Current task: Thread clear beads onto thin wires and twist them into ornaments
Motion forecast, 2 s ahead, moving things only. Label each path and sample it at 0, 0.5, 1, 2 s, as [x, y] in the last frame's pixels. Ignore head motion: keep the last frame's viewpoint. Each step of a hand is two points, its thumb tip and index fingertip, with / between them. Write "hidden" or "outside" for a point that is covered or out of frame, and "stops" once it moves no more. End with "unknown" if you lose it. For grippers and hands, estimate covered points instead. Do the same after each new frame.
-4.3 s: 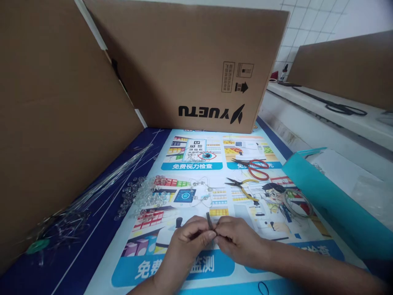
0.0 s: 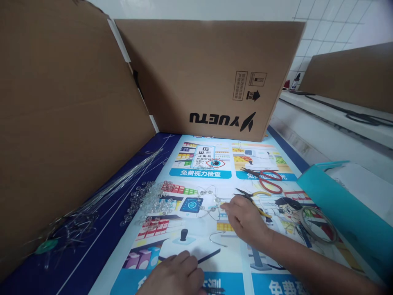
small dark metal clip: [212, 290] [204, 294] [204, 294] hidden
left hand: [196, 285]/[195, 287] [186, 231]/[199, 222] [187, 202]/[195, 197] [206, 211]/[211, 202]
right hand: [230, 212]/[221, 208] [230, 218]/[218, 216] [230, 219]/[218, 216] [228, 210]/[222, 208]

